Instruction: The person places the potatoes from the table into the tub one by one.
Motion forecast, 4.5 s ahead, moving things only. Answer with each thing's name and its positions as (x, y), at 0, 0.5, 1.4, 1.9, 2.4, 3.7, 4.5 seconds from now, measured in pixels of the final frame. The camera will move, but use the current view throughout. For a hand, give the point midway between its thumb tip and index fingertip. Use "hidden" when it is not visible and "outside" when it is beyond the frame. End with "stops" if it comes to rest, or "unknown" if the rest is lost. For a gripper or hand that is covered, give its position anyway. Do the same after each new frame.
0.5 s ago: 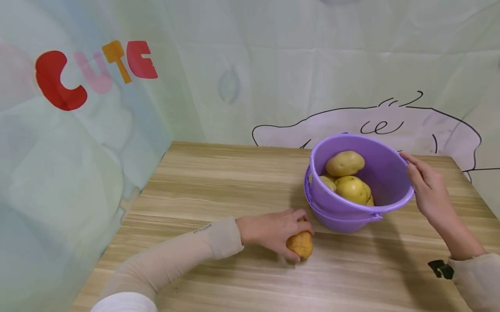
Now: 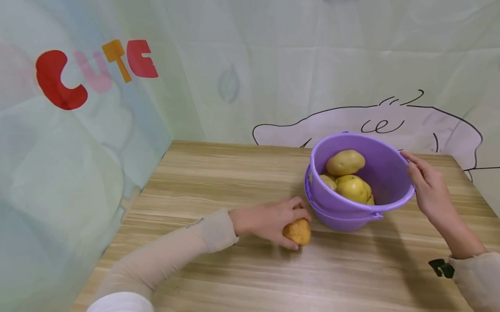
orange-brown potato: (297, 231) (293, 217) (289, 184) (298, 168) (319, 159) (333, 160) (331, 168)
left hand: (294, 233) (290, 220) (287, 187) (297, 171) (317, 163) (330, 162) (326, 160)

